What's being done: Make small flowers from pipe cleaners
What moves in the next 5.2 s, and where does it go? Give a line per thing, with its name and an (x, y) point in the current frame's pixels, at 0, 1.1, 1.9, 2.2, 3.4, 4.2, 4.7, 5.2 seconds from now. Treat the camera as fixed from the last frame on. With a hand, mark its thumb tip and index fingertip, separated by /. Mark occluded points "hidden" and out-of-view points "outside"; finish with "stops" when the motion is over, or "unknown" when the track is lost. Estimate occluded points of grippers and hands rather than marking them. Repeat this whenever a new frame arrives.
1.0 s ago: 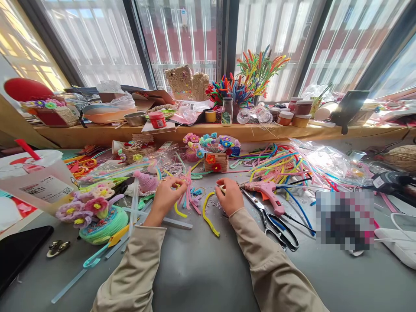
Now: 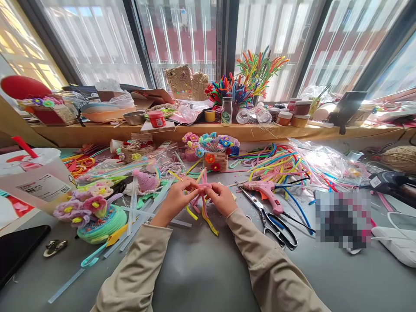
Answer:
pink pipe cleaner star: (202, 188) (228, 177) (228, 176) (229, 176) (230, 175) (228, 177) stops
yellow pipe cleaner: (205, 217) (205, 217) (205, 217) (205, 217) (195, 213) (186, 181) (184, 182) (182, 183)
long yellow pipe cleaner: (189, 211) (184, 184) (183, 182) (190, 173) (177, 190) stops
left hand: (201, 189)/(200, 189) (188, 194)/(194, 192) (190, 201)/(199, 200) (191, 190)/(196, 188) (202, 197)/(205, 194) (188, 198)/(189, 190) (174, 193)/(179, 190) (178, 196)/(181, 192)
right hand: (206, 188)/(201, 191) (232, 176)/(227, 179) (232, 173)/(226, 180) (232, 174)/(227, 180) (232, 174)/(228, 180) (231, 176)/(227, 180) stops

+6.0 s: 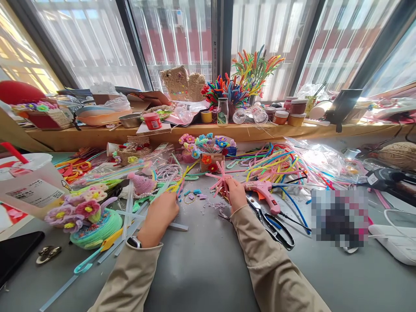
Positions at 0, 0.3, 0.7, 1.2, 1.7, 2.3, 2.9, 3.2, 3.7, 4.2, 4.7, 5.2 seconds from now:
pink pipe cleaner star: (223, 178) (224, 177) (224, 177) (223, 177) (224, 177) (224, 177) (223, 177) (218, 179) (208, 186) (220, 177) (210, 183) (217, 181)
yellow pipe cleaner: (177, 186) (177, 186) (181, 182) (165, 194) (160, 203) stops
left hand: (172, 204)/(177, 202) (172, 201)/(175, 203) (182, 190)/(185, 186) (187, 196)/(191, 195) (199, 189)/(201, 186) (206, 195)/(207, 191) (212, 204)/(215, 201) (200, 181)/(203, 184) (205, 188)/(205, 189) (199, 185)/(199, 190) (208, 191)/(209, 193) (208, 191)/(206, 196)
right hand: (226, 178)/(222, 183) (227, 178)/(223, 182) (226, 178)/(222, 182) (226, 178)/(222, 182) (227, 178)/(223, 182) (226, 177)/(222, 181) (226, 176)/(222, 181) (221, 179)/(217, 184) (211, 185)/(208, 188) (225, 176)/(222, 180) (213, 182)/(210, 184) (217, 180)/(215, 182)

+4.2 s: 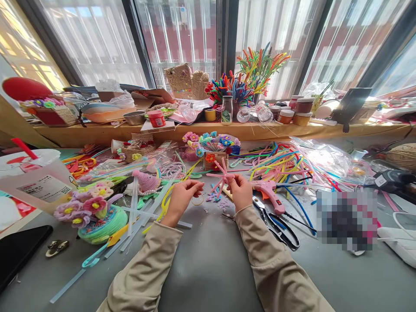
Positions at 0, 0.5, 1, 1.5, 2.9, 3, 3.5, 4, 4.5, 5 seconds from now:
pink pipe cleaner star: (225, 176) (214, 181) (222, 179) (224, 178) (215, 182) (215, 182) (231, 175) (214, 183) (216, 182) (224, 177)
left hand: (204, 183)/(203, 188) (213, 189)/(213, 192) (212, 189)/(210, 194) (213, 189)/(211, 194) (212, 189)/(215, 188) (213, 189)/(215, 188) (212, 190)/(210, 197) (211, 189)/(214, 187) (212, 189)/(214, 191) (214, 193)/(213, 198)
right hand: (229, 175)/(226, 178) (217, 181)/(214, 183) (222, 178)/(219, 180) (224, 176)/(222, 179) (214, 182)/(211, 183) (216, 181)/(213, 182) (232, 173)/(229, 176) (213, 183)/(211, 185) (217, 180)/(215, 182) (225, 175)/(223, 177)

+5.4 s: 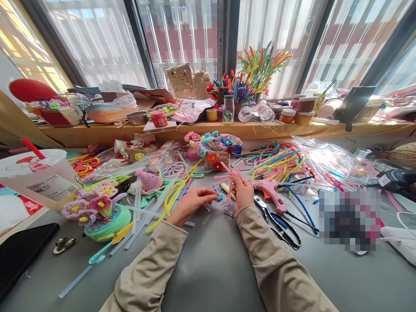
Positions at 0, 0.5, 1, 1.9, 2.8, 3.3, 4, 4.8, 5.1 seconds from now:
pink pipe cleaner star: (231, 175) (219, 180) (217, 182) (228, 176) (227, 177) (219, 183) (213, 189) (217, 184) (225, 181)
left hand: (218, 197)/(218, 196) (216, 190)/(218, 186) (215, 189)/(214, 195) (217, 195)/(216, 188) (217, 193)/(216, 199) (206, 181)/(210, 188) (197, 177)/(200, 181) (200, 179)/(201, 180) (217, 196)/(217, 185)
right hand: (233, 173)/(232, 176) (221, 178)/(219, 183) (218, 180)/(216, 181) (230, 174)/(228, 175) (229, 174)/(226, 176) (220, 179)/(218, 183) (213, 186)/(212, 191) (219, 182)/(217, 186) (228, 177)/(227, 182)

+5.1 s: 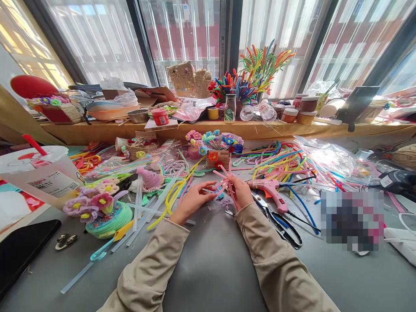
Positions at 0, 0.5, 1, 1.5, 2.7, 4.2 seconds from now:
pink pipe cleaner star: (226, 179) (223, 182) (216, 186) (223, 182) (225, 177) (208, 182)
left hand: (218, 195)/(218, 184) (214, 187)/(215, 181) (213, 186)/(213, 187) (216, 191)/(217, 189) (212, 183)/(212, 189) (210, 181)/(212, 184)
right hand: (229, 176)/(228, 181) (223, 179)/(222, 183) (218, 181)/(217, 189) (224, 178)/(223, 185) (226, 175)/(223, 181) (217, 188)/(212, 194)

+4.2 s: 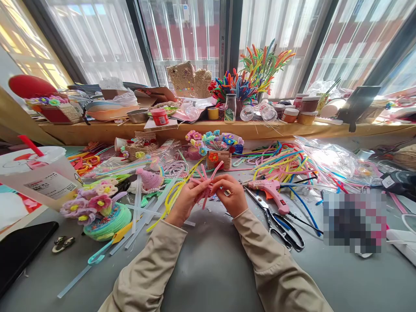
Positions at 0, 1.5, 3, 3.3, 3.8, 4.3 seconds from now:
pink pipe cleaner star: (208, 183) (217, 184) (219, 183) (221, 183) stops
left hand: (210, 182)/(212, 185) (216, 187)/(208, 179) (215, 186)/(216, 189) (210, 185)/(211, 187) (215, 191)/(212, 194) (215, 189)/(216, 182)
right hand: (218, 189)/(212, 195) (222, 178)/(221, 180) (221, 180)/(221, 182) (223, 177)/(223, 180) (229, 175)/(229, 178) (225, 176)/(224, 181)

